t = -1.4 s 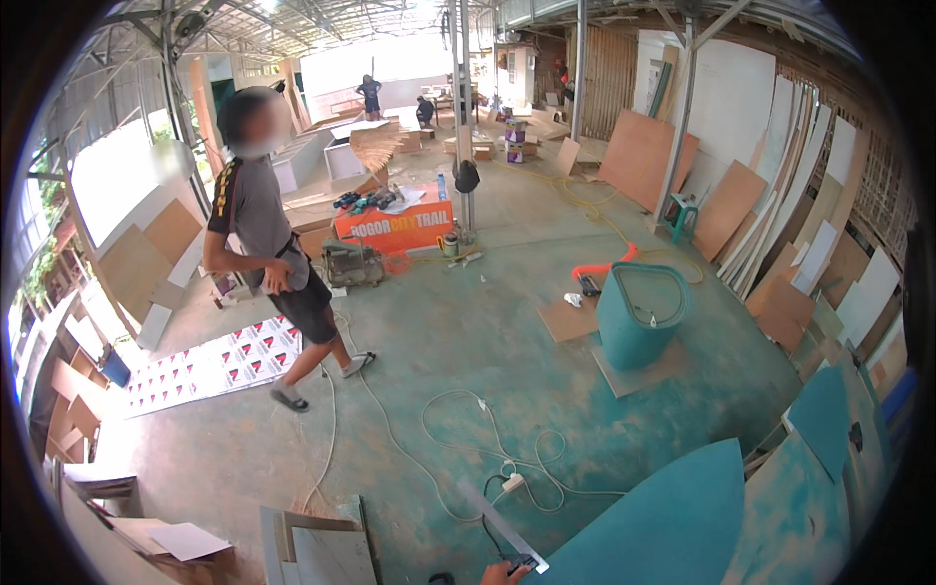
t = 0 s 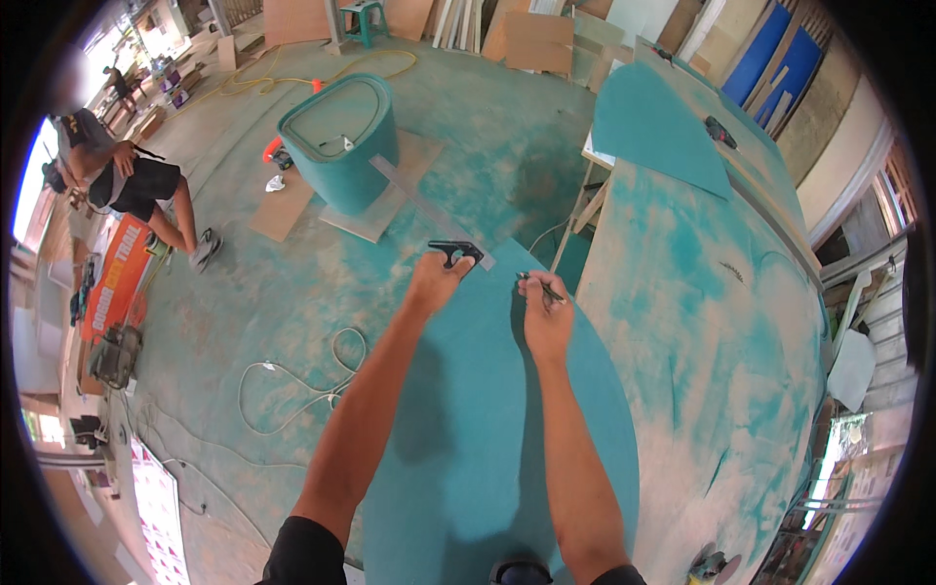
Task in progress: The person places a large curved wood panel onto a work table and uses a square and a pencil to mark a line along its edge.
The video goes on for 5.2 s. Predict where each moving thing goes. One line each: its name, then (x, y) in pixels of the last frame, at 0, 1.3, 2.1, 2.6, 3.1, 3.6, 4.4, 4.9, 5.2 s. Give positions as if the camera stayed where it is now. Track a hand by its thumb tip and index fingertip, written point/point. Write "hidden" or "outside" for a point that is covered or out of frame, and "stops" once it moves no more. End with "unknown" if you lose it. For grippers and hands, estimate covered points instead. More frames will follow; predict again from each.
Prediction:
combination square with black head: (442, 224) (468, 214) (464, 218) (441, 222) (436, 229) (439, 237) (477, 221) (497, 225) (496, 219)
dark marking pencil: (544, 288) (532, 256) (529, 257) (515, 269) (502, 279) (507, 280) (543, 254) (560, 263) (555, 256)
left hand: (468, 262)/(446, 276) (491, 248)/(472, 258) (489, 246)/(472, 268) (478, 260)/(456, 276) (470, 269)/(450, 285) (469, 272)/(447, 290) (506, 260)/(485, 271) (518, 261)/(498, 271) (520, 256)/(499, 263)
right hand: (530, 281)/(526, 280) (518, 251)/(519, 252) (516, 252)/(517, 253) (503, 264)/(504, 266) (493, 276)/(494, 274) (492, 276)/(493, 275) (532, 257)/(532, 260) (549, 263)/(549, 264) (547, 260)/(548, 260)

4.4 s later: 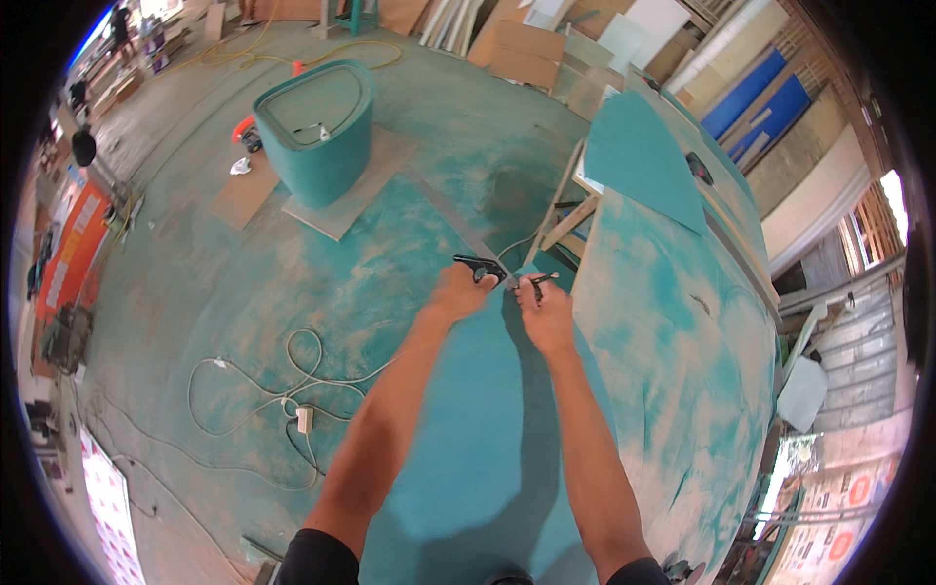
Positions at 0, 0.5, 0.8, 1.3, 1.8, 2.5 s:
combination square with black head: (468, 237) (489, 243) (488, 238) (505, 224) (512, 223) (469, 247)
dark marking pencil: (537, 281) (552, 291) (548, 284) (562, 277) (568, 274) (538, 295)
left hand: (495, 281)/(470, 289) (508, 283)/(484, 291) (510, 278)/(485, 283) (523, 269)/(501, 274) (530, 268)/(504, 278) (494, 294)/(468, 304)
right hand: (526, 282)/(524, 285) (542, 290)/(541, 291) (540, 287)/(539, 287) (555, 277)/(553, 278) (558, 275)/(556, 275) (527, 297)/(526, 298)

